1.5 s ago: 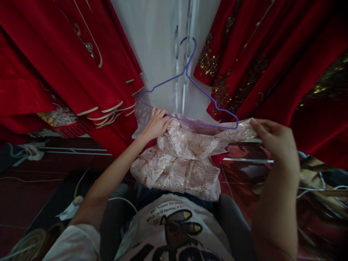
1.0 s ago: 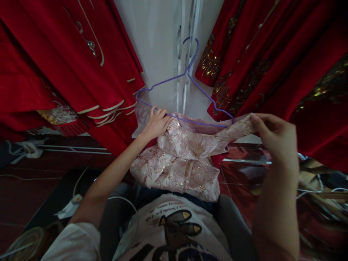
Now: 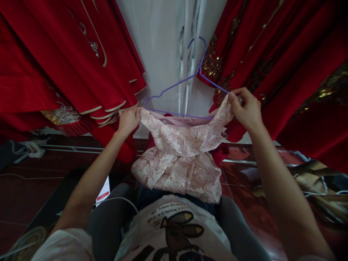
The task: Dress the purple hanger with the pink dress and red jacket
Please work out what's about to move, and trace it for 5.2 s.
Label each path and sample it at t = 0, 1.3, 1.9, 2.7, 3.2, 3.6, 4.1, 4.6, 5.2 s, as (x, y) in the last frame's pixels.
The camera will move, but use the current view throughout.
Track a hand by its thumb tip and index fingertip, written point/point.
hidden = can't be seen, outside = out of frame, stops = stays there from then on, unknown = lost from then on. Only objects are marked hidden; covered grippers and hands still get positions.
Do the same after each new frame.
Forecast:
red jacket with pearl clasps: (217, 155) (217, 155) hidden hidden hidden (135, 124) (152, 127) (159, 120) (154, 121)
left hand: (140, 109)/(140, 114) (146, 84)/(152, 95) unknown
right hand: (231, 95)/(228, 96) (227, 98)/(225, 101) (226, 98)/(224, 101) (226, 98)/(224, 102) (225, 98)/(224, 102) (227, 97)/(225, 101) (229, 98)/(229, 100) (204, 87)/(210, 97) (189, 109)/(185, 115)

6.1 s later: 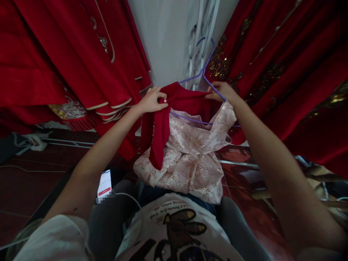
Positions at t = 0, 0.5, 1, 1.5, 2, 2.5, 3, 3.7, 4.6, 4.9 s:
red jacket with pearl clasps: (177, 102) (188, 101) (194, 100) (194, 107) (194, 109) (194, 121) (195, 123) (195, 126) (194, 121) (194, 123)
left hand: (166, 106)/(163, 104) (168, 107)/(166, 106) (170, 111)/(168, 111) (183, 128)/(184, 124) (185, 118)/(184, 115) (191, 121)/(192, 120) (194, 122)/(192, 122) (194, 122)/(194, 121) (173, 123)/(173, 123) (171, 133)/(166, 128)

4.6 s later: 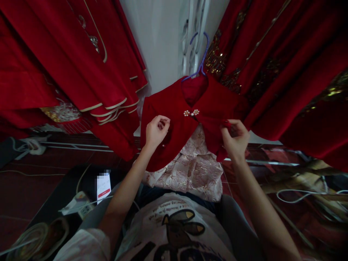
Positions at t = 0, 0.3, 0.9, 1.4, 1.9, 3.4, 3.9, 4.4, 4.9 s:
left hand: (169, 122)/(169, 122) (168, 132)/(163, 127) (164, 126)/(163, 124) (166, 127)/(165, 124) (167, 127)/(167, 125) (171, 148)/(171, 146) (169, 146)/(168, 141) (166, 145)/(167, 144) (171, 151)/(170, 147)
right hand: (221, 126)/(222, 123) (197, 141)/(194, 132) (168, 128)/(168, 123) (169, 126)/(168, 124) (171, 124)/(168, 124) (175, 144)/(174, 142) (177, 144)/(176, 141) (188, 135)/(186, 134) (185, 141)/(183, 138)

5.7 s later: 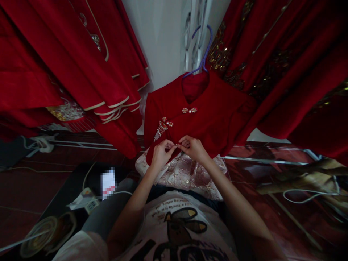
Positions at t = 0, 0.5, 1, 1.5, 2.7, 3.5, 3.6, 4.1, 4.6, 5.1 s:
purple hanger: (203, 64) (203, 64) (203, 64) (203, 64) (204, 65) (203, 64) (203, 64) (203, 64) (200, 64) (195, 64)
pink brocade dress: (184, 175) (184, 175) (184, 175) (184, 175) (187, 151) (186, 150) (186, 151) (184, 156) stops
red jacket with pearl clasps: (193, 120) (193, 121) (193, 122) (196, 122) (195, 94) (156, 134) stops
left hand: (177, 146)/(174, 146) (169, 125)/(170, 123) (181, 117)/(183, 112) (193, 112)/(194, 112) unknown
right hand: (179, 146)/(180, 144) (184, 148)/(186, 145) (190, 152)/(189, 148) (199, 143)/(197, 141) (226, 92)/(241, 99) (264, 101)/(257, 99) (261, 109)/(256, 107) (229, 125)/(226, 125) (250, 124)/(249, 126) (269, 117)/(266, 115)

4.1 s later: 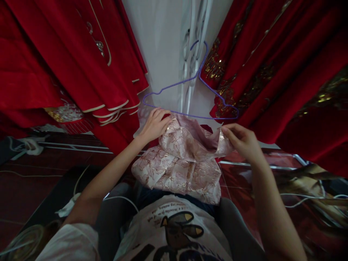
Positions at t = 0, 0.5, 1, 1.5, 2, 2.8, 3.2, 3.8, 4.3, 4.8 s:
pink brocade dress: (181, 159) (182, 160) (183, 159) (183, 157) (183, 155) (183, 152) (184, 154) (184, 153) (184, 156) (186, 157)
red jacket with pearl clasps: (208, 130) (208, 130) (208, 130) (208, 130) (208, 130) (208, 130) (153, 138) (143, 129) (147, 127) (161, 127)
left hand: (170, 123)/(171, 122) (170, 119)/(170, 120) (164, 118)/(165, 118) (175, 123)/(175, 126) (144, 106)/(144, 109) (159, 91)/(159, 95) (152, 124)/(152, 122) (150, 99)/(151, 104) (167, 79)/(164, 85) (174, 89)/(173, 95)
right hand: (223, 130)/(221, 130) (242, 129)/(241, 131) (258, 123)/(256, 122) (234, 93)/(231, 92) (234, 94)/(232, 97) (229, 97)/(227, 102) (227, 96)/(225, 102) (228, 95)/(225, 102) (229, 96)/(227, 102) (213, 92)/(212, 103)

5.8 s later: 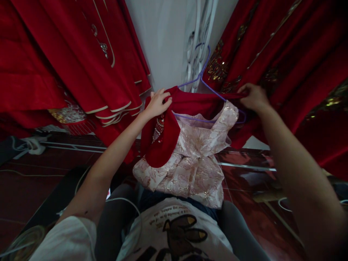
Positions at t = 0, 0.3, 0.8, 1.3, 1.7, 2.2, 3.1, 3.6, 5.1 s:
red jacket with pearl clasps: (170, 118) (184, 105) (189, 105) (193, 126) (194, 128) stops
left hand: (171, 99)/(170, 101) (173, 100)/(170, 103) (175, 102)/(172, 105) (191, 119)/(189, 119) (191, 105)/(190, 113) (187, 118)/(187, 115) (191, 120)/(190, 117) stops
right hand: (241, 101)/(237, 94) (246, 119)/(251, 109) (202, 106)/(207, 106) (193, 111)/(198, 112) (192, 117)/(199, 114) (195, 119)/(197, 116) (194, 118)/(193, 112) stops

